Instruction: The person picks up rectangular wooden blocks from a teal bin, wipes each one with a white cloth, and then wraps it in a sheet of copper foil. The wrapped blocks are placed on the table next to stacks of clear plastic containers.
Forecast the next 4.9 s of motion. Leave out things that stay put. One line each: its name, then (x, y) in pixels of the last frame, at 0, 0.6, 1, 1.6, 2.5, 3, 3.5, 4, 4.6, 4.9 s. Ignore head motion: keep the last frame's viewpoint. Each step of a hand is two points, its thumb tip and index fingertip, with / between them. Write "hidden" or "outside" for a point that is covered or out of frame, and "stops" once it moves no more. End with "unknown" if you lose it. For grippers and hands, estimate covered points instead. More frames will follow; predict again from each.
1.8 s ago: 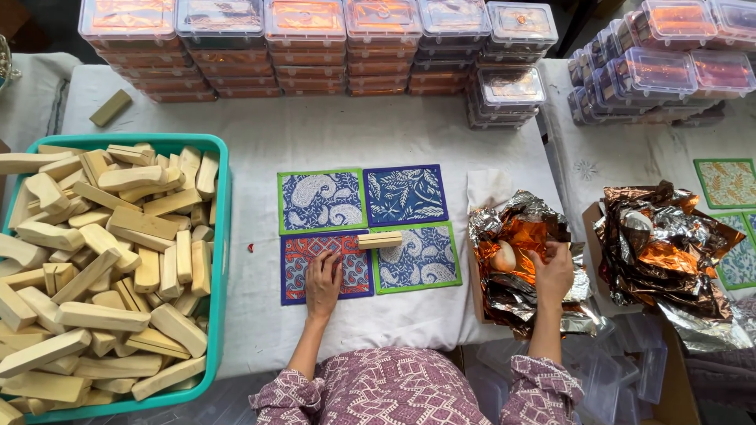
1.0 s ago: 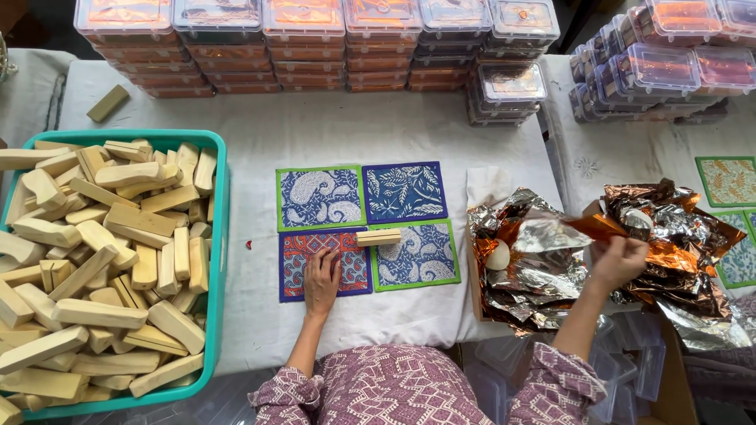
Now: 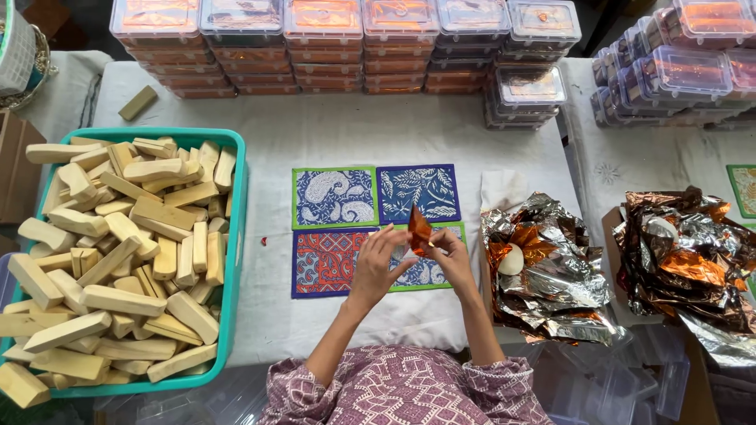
copper foil sheet: (418, 229) (414, 229) (354, 223) (361, 228) (378, 215) stops
small stack of wooden blocks: (391, 234) (391, 234) (391, 234) (409, 231) (387, 241) stops
left hand: (416, 263)/(407, 235) (409, 263)/(406, 253) (339, 233)/(332, 235) (343, 242)/(334, 230) (368, 261)/(360, 238) (385, 261)/(378, 231) (383, 256)/(378, 236) (378, 254)/(371, 236) (378, 258)/(378, 233) (378, 259)/(378, 233)
right hand: (423, 248)/(429, 246) (429, 238)/(431, 238) (423, 224)/(427, 210) (418, 250)/(419, 230) (401, 254)/(395, 231) (400, 258)/(396, 236) (400, 255)/(398, 234) (395, 254)/(393, 236) (396, 259)/(391, 232) (397, 261)/(393, 234)

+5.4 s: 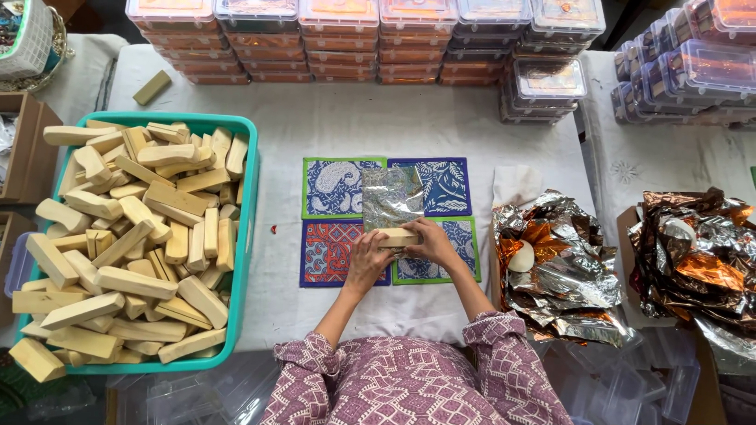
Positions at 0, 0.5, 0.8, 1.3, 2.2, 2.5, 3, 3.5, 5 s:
left hand: (394, 261)/(391, 251) (397, 253)/(391, 249) (401, 264)/(393, 252) (396, 249)/(390, 243) (389, 235)/(385, 229) (385, 233)/(383, 230) (394, 251)/(396, 234) (395, 242)/(396, 225) (392, 229)/(385, 206)
right hand: (406, 249)/(403, 225) (406, 248)/(401, 223) (406, 246)/(401, 222) (409, 246)/(402, 222) (401, 243)/(399, 221) (403, 241)/(406, 228) (404, 239)/(408, 230) (405, 239)/(409, 227) (402, 227)/(402, 208)

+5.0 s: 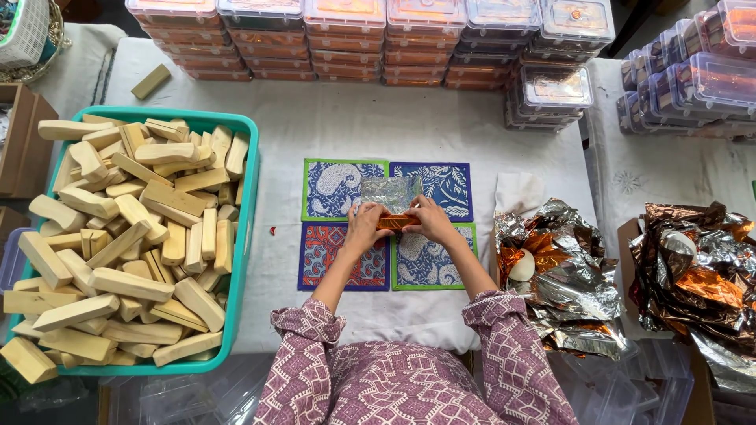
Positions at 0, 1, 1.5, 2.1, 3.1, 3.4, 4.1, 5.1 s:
copper foil sheet: (392, 207) (393, 213) (395, 229) (394, 236) (393, 237) (401, 237) (401, 238) (396, 234)
left hand: (393, 234)/(387, 211) (383, 239)/(382, 217) (385, 256)/(383, 233) (379, 257)/(379, 233) (380, 247)/(371, 238) (392, 248)/(391, 229) (391, 252)/(390, 228) (400, 240)/(392, 228)
right hand: (403, 233)/(404, 213) (404, 231)/(406, 217) (402, 259)/(405, 229) (404, 258)/(408, 232) (406, 242)/(415, 232) (406, 239)/(414, 230) (404, 251)/(405, 225) (416, 233)/(436, 215)

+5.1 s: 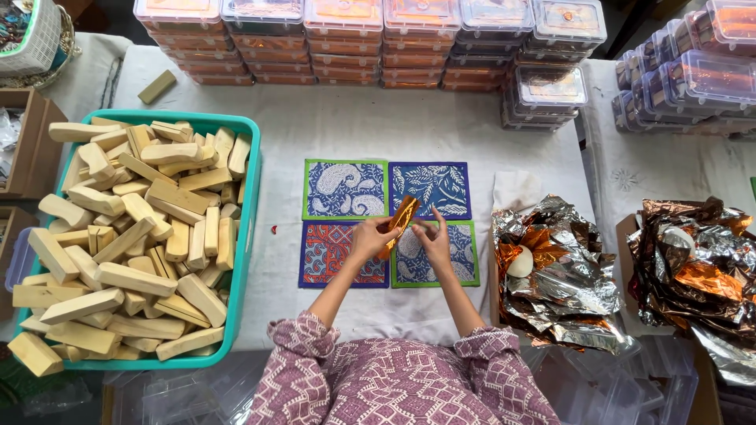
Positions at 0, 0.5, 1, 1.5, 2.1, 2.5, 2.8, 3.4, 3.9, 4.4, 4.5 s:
copper foil sheet: (397, 227) (405, 234) (399, 238) (393, 242) (401, 248) (397, 246) (402, 244) (405, 244) (404, 257) (404, 254) (391, 262)
left hand: (400, 232)/(393, 222) (404, 236)/(404, 227) (399, 241)/(403, 231) (379, 236)/(360, 218) (394, 254)/(386, 243) (390, 241)/(388, 231) (401, 254)/(403, 240) (401, 252)/(402, 238) (403, 259)/(398, 252) stops
right hand: (416, 226)/(436, 208) (417, 230)/(412, 229) (411, 236)/(408, 232) (403, 241)/(405, 234) (411, 232)/(413, 222) (408, 246)/(408, 237) (408, 243)/(407, 237) (409, 242)/(408, 239) (432, 223)/(435, 225) (432, 223)/(443, 210) (403, 263)/(406, 239)

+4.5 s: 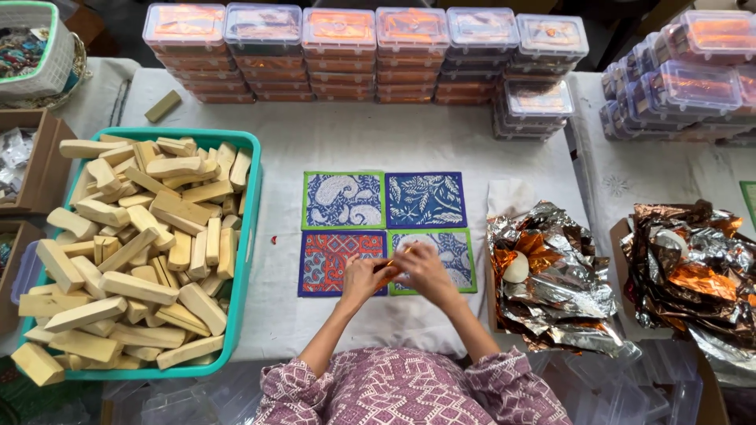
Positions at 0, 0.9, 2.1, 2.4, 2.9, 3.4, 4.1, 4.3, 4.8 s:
copper foil sheet: (387, 272) (391, 263) (379, 138) (379, 134) (383, 137) (391, 136) (380, 138) (384, 154) (378, 149)
left hand: (395, 268)/(391, 262) (383, 240)/(380, 232) (370, 230)/(360, 214) stops
right hand: (399, 272)/(401, 248) (402, 274)/(402, 252) (390, 145)/(387, 129) (389, 144)/(386, 125) (390, 144)/(386, 125) (393, 142)/(391, 132) (391, 145)/(386, 129) (386, 164)/(383, 150) (391, 155)/(382, 139)

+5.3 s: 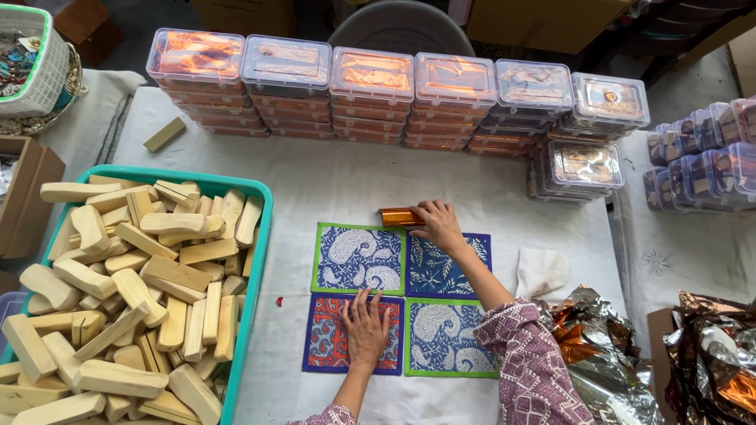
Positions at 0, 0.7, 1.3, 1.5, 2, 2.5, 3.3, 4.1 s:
copper foil sheet: (405, 217) (423, 231) stops
white cloth: (541, 272) (541, 272) (543, 261) (528, 251) (424, 320) (433, 317) (427, 333) (426, 325)
left hand: (389, 310)/(378, 291) (401, 323)/(391, 306) (397, 357)/(394, 344) (393, 356)/(389, 344) (395, 336)/(406, 309) (401, 333)/(410, 319) (400, 338)/(406, 325) (444, 372)/(443, 349)
right hand: (413, 232)/(412, 206) (452, 291)/(472, 269) (519, 265)/(534, 283) (512, 264)/(518, 271) (438, 339)/(432, 321) (468, 335)/(445, 319) (456, 329)/(448, 322) (462, 326)/(439, 316)

